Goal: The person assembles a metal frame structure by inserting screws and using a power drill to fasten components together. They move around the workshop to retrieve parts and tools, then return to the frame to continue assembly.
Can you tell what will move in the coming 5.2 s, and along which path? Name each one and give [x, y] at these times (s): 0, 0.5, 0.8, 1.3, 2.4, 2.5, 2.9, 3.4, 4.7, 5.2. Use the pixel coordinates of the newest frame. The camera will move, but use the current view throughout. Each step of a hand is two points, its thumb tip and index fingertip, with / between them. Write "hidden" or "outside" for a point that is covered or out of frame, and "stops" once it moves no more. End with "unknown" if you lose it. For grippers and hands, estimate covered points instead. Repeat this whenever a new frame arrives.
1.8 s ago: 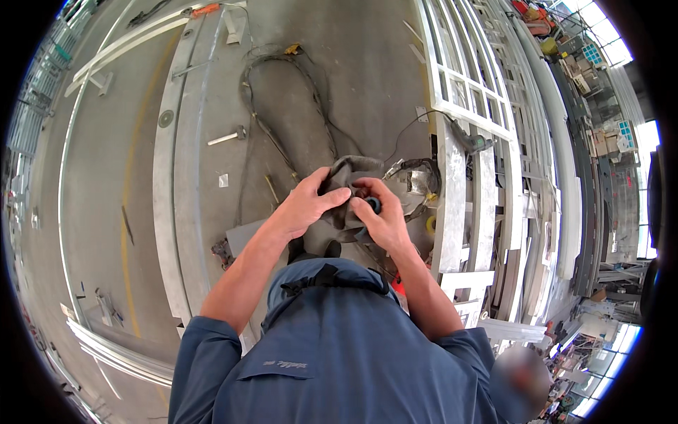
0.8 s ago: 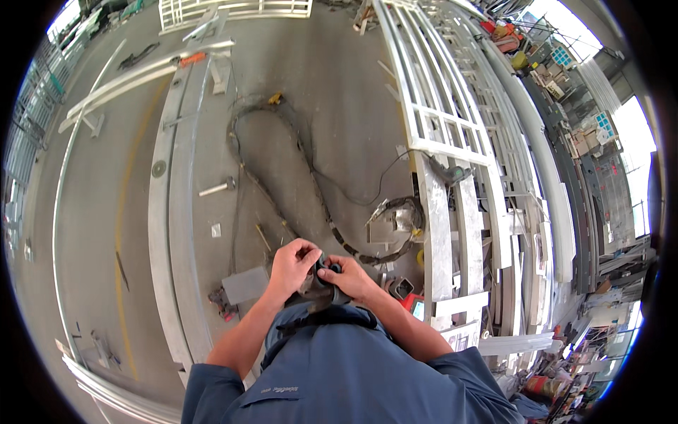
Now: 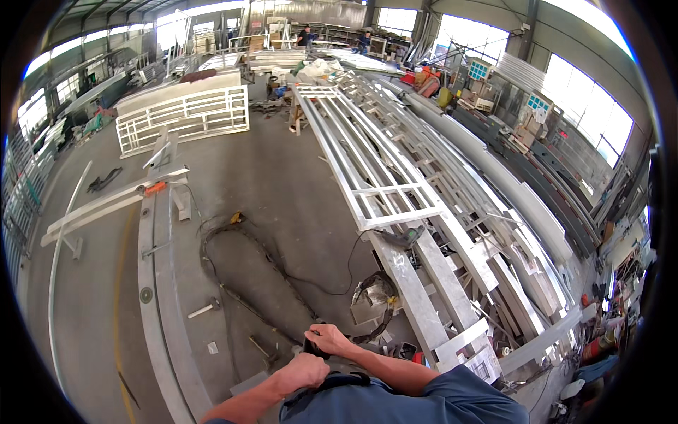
left hand: [318, 377]/[311, 378] [280, 322]/[286, 309] [259, 305]/[263, 299] [302, 297]/[311, 284] [276, 318]/[281, 323] [286, 331]/[289, 336] [306, 341]/[303, 335] [294, 331]/[291, 335] [299, 340]/[295, 343] [287, 342]/[284, 341]
right hand: [307, 333]/[312, 334] [291, 345]/[300, 345] [274, 352]/[285, 350] [286, 367]/[293, 362] [307, 329]/[312, 338] [318, 313]/[318, 326] [305, 323]/[298, 327] [312, 324]/[310, 318] [309, 333]/[312, 329] [313, 343]/[306, 343]

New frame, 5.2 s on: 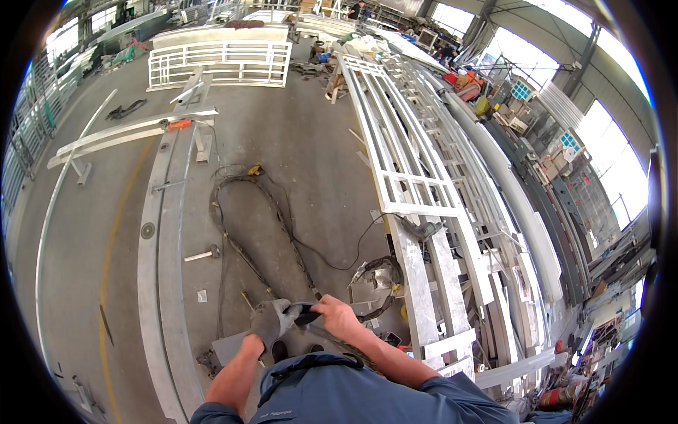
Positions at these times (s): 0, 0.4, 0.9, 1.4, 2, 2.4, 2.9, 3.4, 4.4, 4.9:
left hand: [297, 309]/[293, 307] [284, 296]/[283, 298] [307, 317]/[300, 322] [313, 329]/[305, 324] [294, 337]/[288, 336] [306, 327]/[299, 327] [327, 261]/[321, 263] [352, 219]/[344, 225] [327, 149]/[324, 152] [348, 135]/[344, 140]
right hand: [321, 314]/[315, 313] [295, 343]/[296, 339] [296, 297]/[291, 293] [295, 294]/[278, 288] [272, 299]/[263, 290] [260, 280]/[248, 275] [285, 208]/[270, 210] [323, 184]/[316, 182] [415, 249]/[407, 255] [423, 240]/[414, 241]

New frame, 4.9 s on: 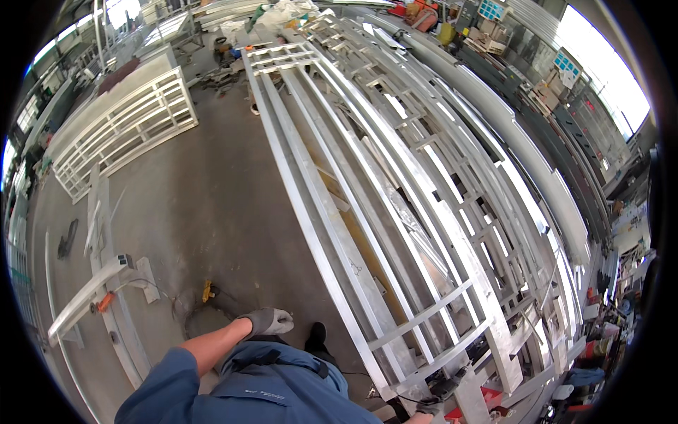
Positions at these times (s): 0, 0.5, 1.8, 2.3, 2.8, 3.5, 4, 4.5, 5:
dark grey corded power drill: [445, 388] [386, 363] [171, 76] [205, 42] [238, 27] [289, 22] [303, 44] stops
left hand: [292, 327]/[291, 321] [271, 268]/[275, 267] [175, 89]/[180, 94] [207, 54]/[211, 58] [238, 38]/[242, 44] [276, 56]/[290, 53] [289, 68]/[299, 67] [291, 73]/[299, 75] [291, 72]/[295, 73]
right hand: [443, 382]/[432, 384] [382, 364]/[368, 360] [168, 89]/[168, 86] [194, 57]/[199, 49] [229, 35]/[233, 32] [285, 35]/[288, 33] [292, 43]/[295, 41] stops

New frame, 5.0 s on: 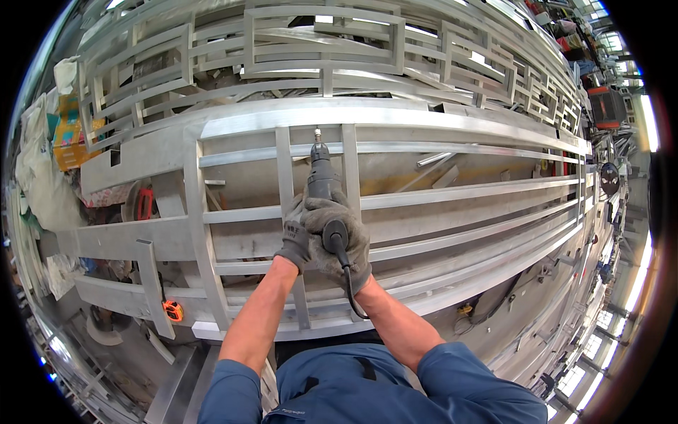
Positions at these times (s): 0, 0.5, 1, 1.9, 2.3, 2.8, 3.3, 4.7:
left hand: [323, 220]/[322, 206] [312, 215]/[323, 211] [313, 213]/[326, 212] [313, 211]/[321, 213] [307, 203]/[320, 203] [302, 205]/[319, 205] [298, 206]/[317, 206] [307, 201]/[318, 201]
right hand: [314, 238]/[314, 223] [308, 244]/[314, 229] [310, 242]/[314, 230] [307, 236]/[314, 227] [310, 237]/[316, 224] [303, 228]/[305, 215] [304, 222]/[303, 215] [308, 230]/[313, 213]

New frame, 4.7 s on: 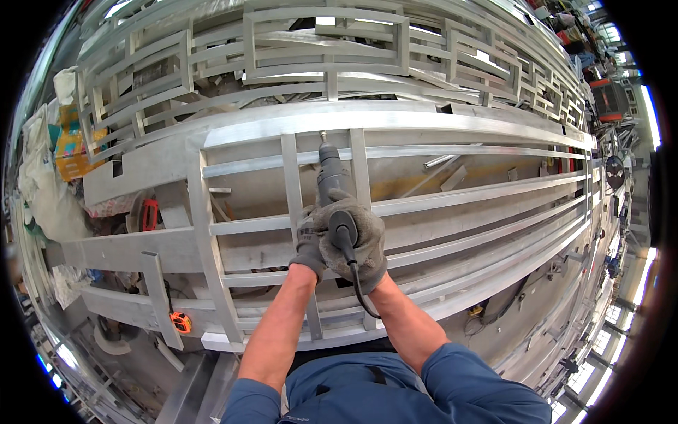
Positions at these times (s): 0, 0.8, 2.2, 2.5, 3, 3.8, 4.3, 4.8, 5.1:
dark grey corded power drill: [334, 182] [337, 180] [330, 180] [330, 180] [330, 179] [350, 215] [403, 298] [403, 349] [410, 356]
left hand: [316, 209]/[328, 209] [321, 211]/[330, 208] [319, 226]/[315, 213] [319, 224]/[309, 209] [323, 223]/[307, 203] [357, 283]/[348, 230] [417, 332]/[421, 323] [435, 422]/[447, 405] [466, 412]/[465, 404]
right hand: [320, 241]/[325, 223] [324, 235]/[327, 221] [296, 230]/[296, 222] [281, 232]/[285, 219] [282, 227]/[284, 221] [368, 290]/[375, 272] [457, 358]/[467, 328] [439, 393]/[451, 385] [429, 405]/[451, 397]

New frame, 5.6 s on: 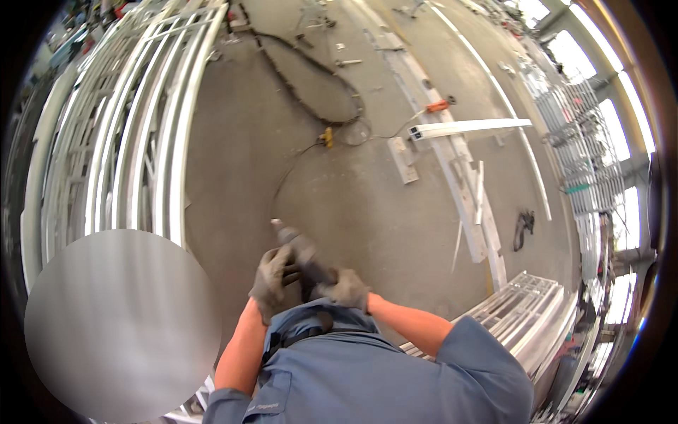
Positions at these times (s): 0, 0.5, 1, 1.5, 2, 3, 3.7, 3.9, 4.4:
dark grey corded power drill: [305, 257] [388, 228] [331, 207] [245, 232] [303, 191] [442, 160] [442, 160] hidden hidden
left hand: [291, 249]/[291, 250] [232, 245]/[238, 250] [240, 210]/[253, 219] [240, 170]/[259, 177] [305, 112]/[306, 117] [347, 139]/[329, 135] [361, 142]/[341, 143] [355, 149]/[335, 158] [288, 248]/[282, 264]
right hand: [324, 293]/[325, 277] [389, 243]/[363, 234] [334, 206]/[305, 212] [300, 229]/[290, 202] [331, 188]/[329, 157] [447, 166]/[453, 161] [440, 188]/[439, 187] [427, 174]/[427, 169] [328, 112]/[329, 113]

